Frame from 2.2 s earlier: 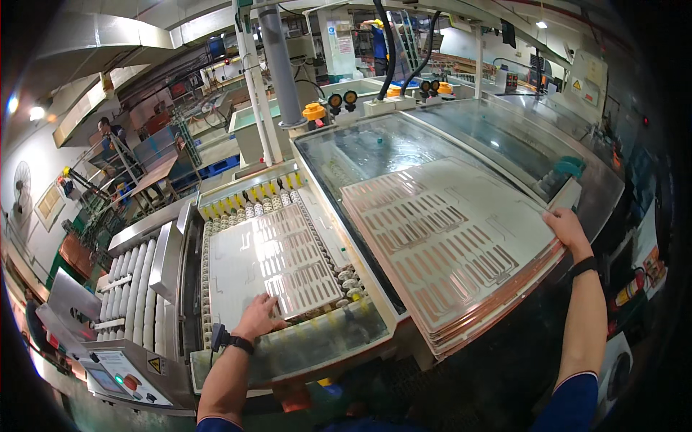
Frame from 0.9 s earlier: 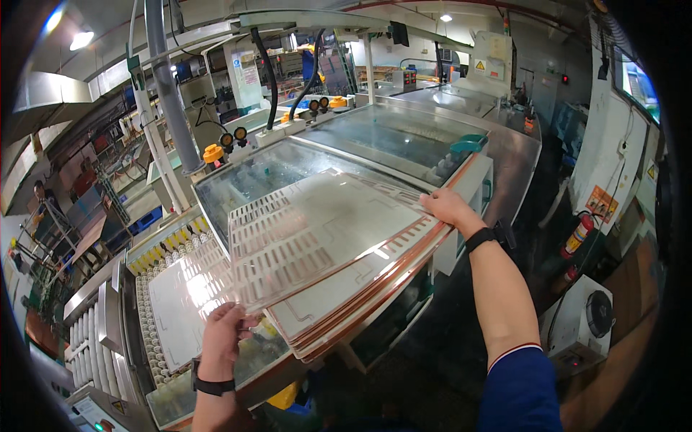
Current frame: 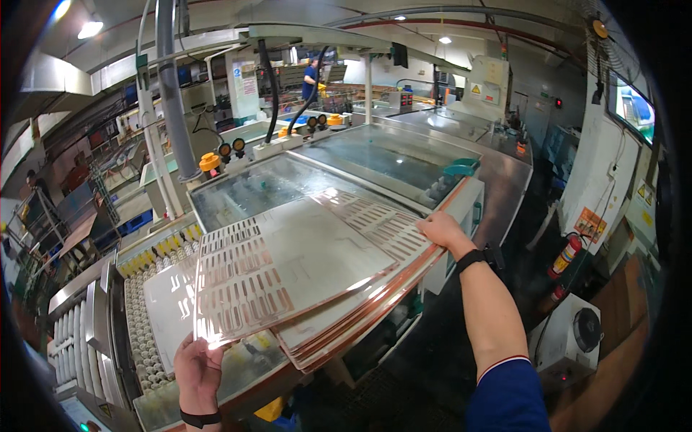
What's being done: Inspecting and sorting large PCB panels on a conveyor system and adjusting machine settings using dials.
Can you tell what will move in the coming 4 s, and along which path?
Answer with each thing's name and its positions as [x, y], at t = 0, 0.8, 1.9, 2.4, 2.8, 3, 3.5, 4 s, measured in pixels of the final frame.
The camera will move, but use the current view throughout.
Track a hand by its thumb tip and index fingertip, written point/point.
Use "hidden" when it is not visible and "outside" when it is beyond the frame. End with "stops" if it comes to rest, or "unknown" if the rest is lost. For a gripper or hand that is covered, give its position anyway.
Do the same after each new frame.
copper-patterned PCB panel: [287, 266] [276, 266] [279, 269] [270, 271] [272, 269] [260, 272] [266, 266] [266, 265]
left hand: [201, 338]/[205, 324] [204, 344]/[208, 333] [194, 344]/[197, 334] [195, 338]/[206, 330] [218, 335]/[219, 324] [212, 335]/[213, 326] [235, 329]/[235, 319] [246, 322]/[246, 311]

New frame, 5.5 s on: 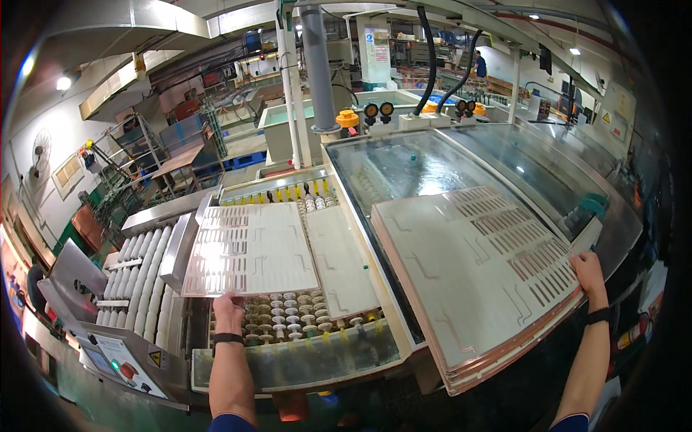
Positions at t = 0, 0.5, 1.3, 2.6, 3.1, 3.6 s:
left hand: [231, 290]/[228, 285] [239, 301]/[239, 296] [323, 395]/[307, 390] [636, 215]/[633, 206] stops
right hand: [574, 257]/[580, 267] [576, 257]/[581, 267] [636, 265]/[634, 263] [641, 186]/[642, 192] [639, 180]/[640, 182] [642, 187]/[643, 191]

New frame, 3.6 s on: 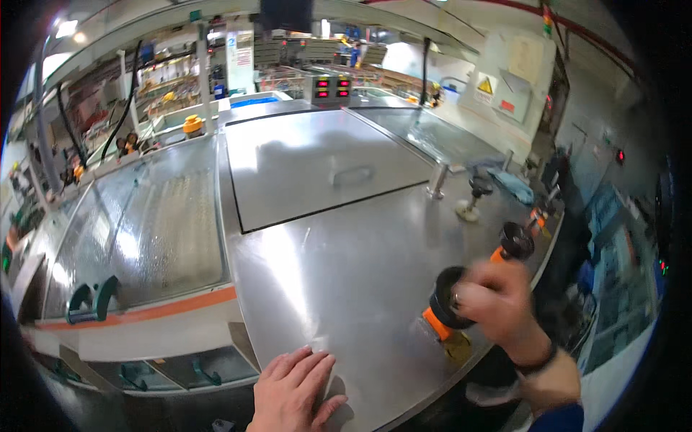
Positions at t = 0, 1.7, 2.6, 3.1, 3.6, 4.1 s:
black crank handwheel: [452, 298] [461, 296] [471, 291] [461, 296] [458, 303] [458, 303]
left hand: [339, 402]/[329, 365] [464, 333]/[475, 311] [474, 318]/[487, 297] [453, 274]/[445, 246] [499, 309]/[488, 305] [494, 298]/[476, 293]
right hand: [464, 283]/[470, 296] [509, 218]/[506, 226] [521, 207]/[530, 223] [561, 180]/[565, 178] [542, 168]/[545, 180] [544, 170]/[542, 178]

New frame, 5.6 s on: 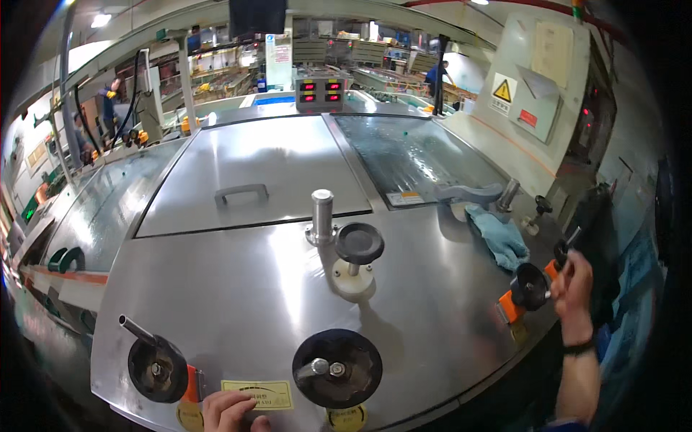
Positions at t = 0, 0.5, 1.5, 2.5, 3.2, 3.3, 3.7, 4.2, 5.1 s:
left hand: [262, 417]/[252, 403] [257, 414]/[249, 402] [227, 395]/[224, 395] [236, 407]/[231, 400] [238, 408]/[237, 403] [226, 412]/[224, 404] [136, 324]/[130, 299] [132, 333]/[130, 328] [119, 343]/[110, 331]
right hand: [553, 230]/[553, 246] [559, 227]/[558, 247] [573, 224]/[575, 240] [585, 222]/[584, 234] [579, 226]/[578, 237] [579, 226]/[577, 237] [578, 226]/[575, 234] [578, 228]/[575, 237] [559, 267]/[552, 254]

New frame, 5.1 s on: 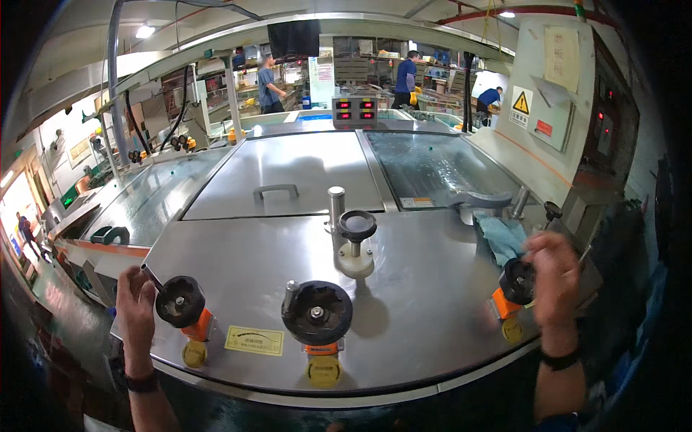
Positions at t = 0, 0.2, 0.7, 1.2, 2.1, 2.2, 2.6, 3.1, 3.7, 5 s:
black crank handwheel: [317, 312] [317, 312] [317, 315] [331, 316] [329, 315] [313, 307] [334, 318] [311, 317] [316, 313] [316, 313]
left hand: [150, 286]/[144, 276] [154, 321]/[146, 309] [164, 328]/[160, 321] [172, 333]/[170, 324] [169, 331]/[166, 314] [168, 330]/[166, 315] [173, 332]/[169, 317] [172, 328]/[166, 312] [167, 324]/[167, 318] [262, 355]/[246, 338]
right hand: [543, 257]/[536, 245] [378, 305]/[376, 274] [315, 315]/[338, 336] [355, 258]/[361, 289] [304, 259]/[321, 277] [258, 285]/[289, 301] [337, 264]/[346, 280] [278, 280]/[287, 283] [563, 242]/[562, 239] [527, 218]/[528, 237]

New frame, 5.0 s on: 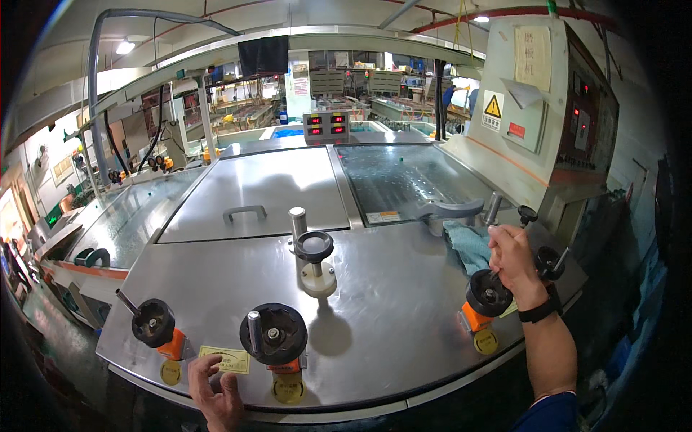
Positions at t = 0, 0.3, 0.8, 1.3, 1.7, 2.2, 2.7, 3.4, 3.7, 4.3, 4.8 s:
black crank handwheel: [154, 323] [154, 323] [154, 323] [154, 323] [154, 323] [154, 323] [154, 323] [161, 325] [167, 322] [179, 330] [179, 330]
black crank handwheel: [489, 293] [489, 292] [482, 295] [485, 292] [490, 292] [494, 291] [496, 289] [468, 299] [446, 305] stops
left hand: [231, 373]/[216, 357] [234, 376]/[218, 358] [241, 373]/[224, 359] [237, 374]/[223, 362] [241, 376]/[226, 362] [203, 390]/[200, 378] [146, 361]/[153, 362] [135, 316]/[136, 302] [150, 341]/[153, 326] [118, 334]/[113, 319] [108, 324]/[107, 315]
right hand: [493, 227]/[496, 246] [490, 226]/[493, 246] [466, 239]/[472, 256] [492, 273]/[498, 284] [497, 231]/[505, 248] [497, 225]/[501, 241] [495, 221]/[496, 235] [446, 264]/[444, 261] [352, 316]/[351, 314] [372, 340]/[371, 337] [361, 319]/[361, 317]

